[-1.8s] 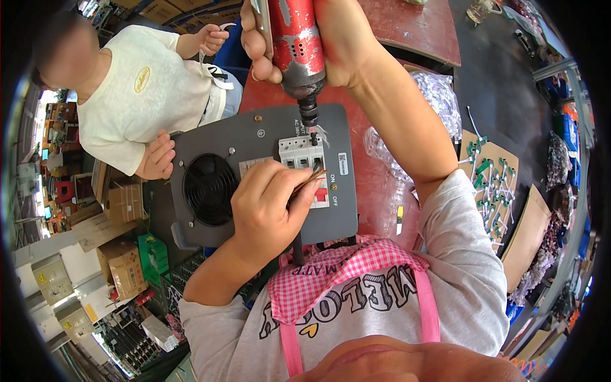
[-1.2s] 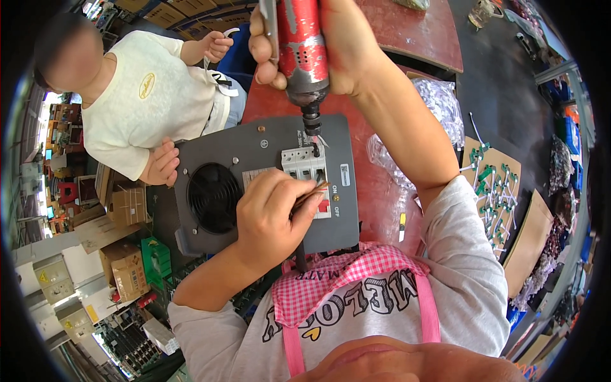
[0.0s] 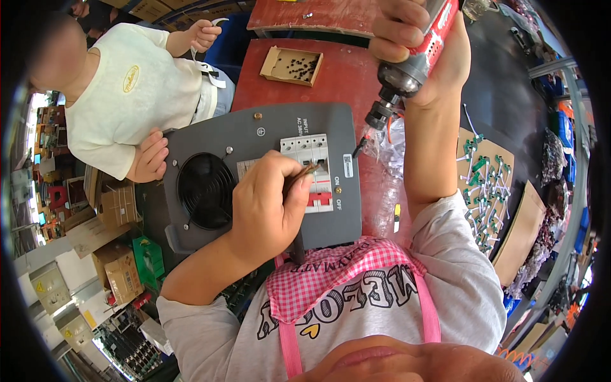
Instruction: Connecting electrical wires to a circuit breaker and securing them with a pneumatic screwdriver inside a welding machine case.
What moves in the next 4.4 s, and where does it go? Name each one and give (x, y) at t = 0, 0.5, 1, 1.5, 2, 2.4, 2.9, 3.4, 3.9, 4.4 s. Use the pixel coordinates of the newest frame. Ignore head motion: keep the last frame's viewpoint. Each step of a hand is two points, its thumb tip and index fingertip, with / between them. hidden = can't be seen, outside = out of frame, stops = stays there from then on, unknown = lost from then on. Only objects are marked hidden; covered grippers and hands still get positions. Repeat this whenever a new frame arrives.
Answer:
red pneumatic screwdriver: (427, 40) (486, 104) (501, 147) (499, 164) (466, 59) (387, 15) (352, 25) (309, 19) (317, 21) (377, 12)
black power cable with colored wire ends: (297, 244) (298, 230) (295, 226) (291, 219) (279, 237) (310, 204) (313, 202) (313, 202) (314, 201) (279, 237)
left hand: (307, 179)/(295, 175) (299, 153)/(289, 153) (309, 148)/(300, 143) (327, 179)/(329, 166) (317, 188)/(324, 179) (316, 200)/(322, 187) (312, 203)/(319, 188) (313, 201)/(319, 187) (314, 196)/(319, 185) (313, 192)/(315, 181)
right hand: outside (513, 63)/(500, 74) (531, 117)/(511, 135) (540, 133)/(511, 131) (505, 25)/(449, 12) outside outside outside/(249, 13) outside/(263, 10) outside

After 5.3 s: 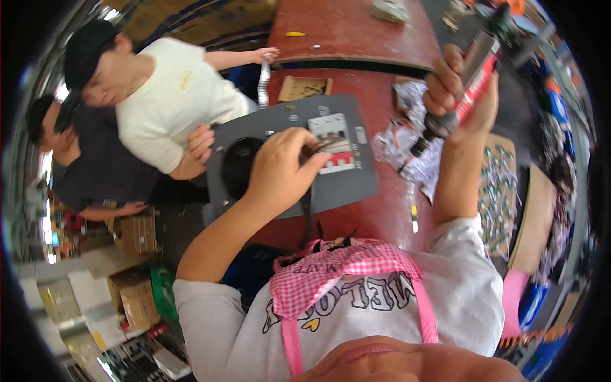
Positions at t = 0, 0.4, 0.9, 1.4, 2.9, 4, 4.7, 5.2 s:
red pneumatic screwdriver: (467, 88) (478, 111) (472, 108) hidden (464, 117) (470, 125) (464, 120) (461, 119)
black power cable with colored wire ends: (308, 199) (322, 186) (315, 189) (313, 191) (312, 210) (324, 199) (341, 194) (345, 192)
left hand: (322, 156)/(312, 146) (329, 139)/(319, 135) (320, 143)/(312, 139) (318, 146)/(316, 137) (309, 181)/(317, 181) (315, 170)/(321, 167) (327, 175)/(336, 171) (330, 179)/(341, 168)
right hand: (488, 59)/(464, 71) (502, 79)/(479, 89) (496, 78)/(468, 90) unknown

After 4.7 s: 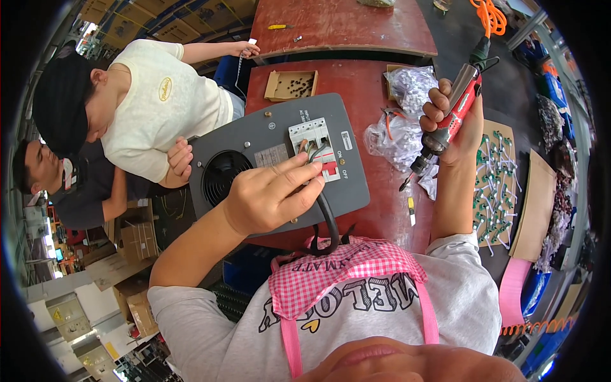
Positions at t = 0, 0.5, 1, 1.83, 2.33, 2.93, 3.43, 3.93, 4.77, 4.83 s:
black power cable with colored wire ends: (324, 205) (327, 204) (316, 204) (317, 206) (317, 213) (320, 213) (322, 214) (313, 200) stops
left hand: (307, 186)/(317, 181) (311, 191)/(321, 178) (303, 189)/(311, 173) (299, 185)/(311, 174) (306, 188)/(310, 185) (305, 185)/(309, 182) (306, 184)/(311, 184) (301, 175)/(306, 173) (305, 183)/(306, 169) (307, 181)/(307, 168)

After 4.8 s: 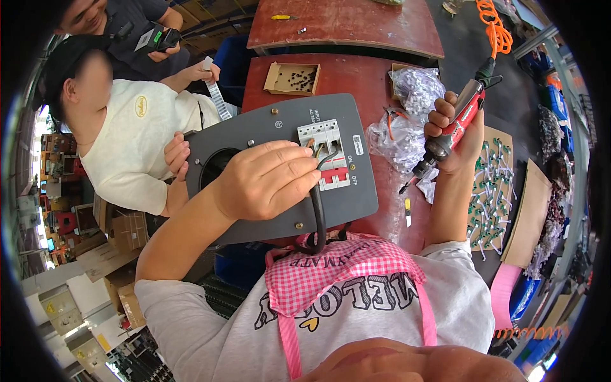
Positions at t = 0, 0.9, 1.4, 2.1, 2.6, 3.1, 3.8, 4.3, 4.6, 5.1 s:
red pneumatic screwdriver: (458, 120) (453, 63) (347, 23) (320, 32) (287, 41) (289, 41) (430, 44) (436, 56) stops
black power cable with colored wire ends: (317, 208) (323, 207) (325, 208) (326, 207) (324, 205) (324, 206) (320, 198) (328, 199) stops
left hand: (311, 185)/(313, 171) (311, 171)/(316, 172) (316, 181)/(314, 181) (318, 183)/(313, 183) (314, 183)/(310, 182) (313, 184)/(315, 180) (295, 169)/(305, 166) (296, 178)/(304, 174) (299, 173)/(304, 170) (288, 165)/(300, 157)
right hand: (476, 98)/(455, 100) (473, 35)/(443, 33) outside outside/(274, 8) outside/(233, 34) outside/(238, 35) outside (466, 9)/(436, 8) (465, 13)/(433, 7) (467, 15)/(434, 12)

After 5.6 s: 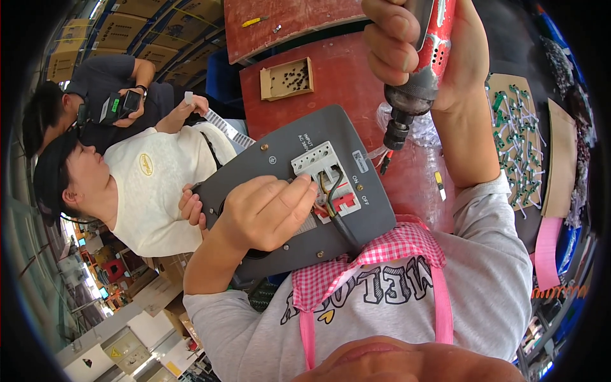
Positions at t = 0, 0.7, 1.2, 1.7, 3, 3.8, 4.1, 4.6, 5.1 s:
red pneumatic screwdriver: (428, 43) (354, 26) (286, 41) (251, 61) (317, 21) (277, 48) (276, 58) (293, 55) (292, 60)
left hand: (301, 195)/(309, 188) (314, 210)/(325, 198) (311, 209)/(319, 200) (259, 162)/(258, 158) (296, 158)/(297, 144) (310, 179)/(314, 158) (314, 179)/(314, 159) stops
right hand: outside outside outside/(216, 46) outside/(190, 72) outside outside/(218, 55) outside/(216, 67) outside/(224, 68) outside/(238, 88)

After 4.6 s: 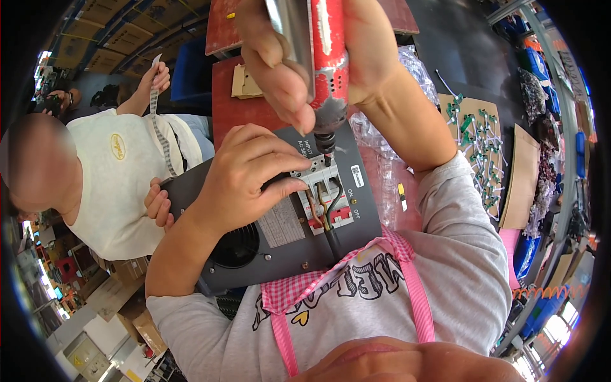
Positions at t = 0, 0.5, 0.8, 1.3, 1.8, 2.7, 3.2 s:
red pneumatic screwdriver: (323, 53) (329, 57) (350, 49) (440, 31) (403, 96) (360, 113) (360, 113)
left hand: (299, 187)/(301, 165) (302, 186)/(302, 165) (300, 184)/(302, 163) (299, 188)/(309, 173) (296, 192)/(317, 180) (288, 175)/(314, 161) (297, 161)/(316, 145)
right hand: outside/(256, 44) outside/(283, 70) outside/(307, 41) outside (409, 75)/(402, 88) (356, 183)/(364, 164) (355, 189)/(363, 163)

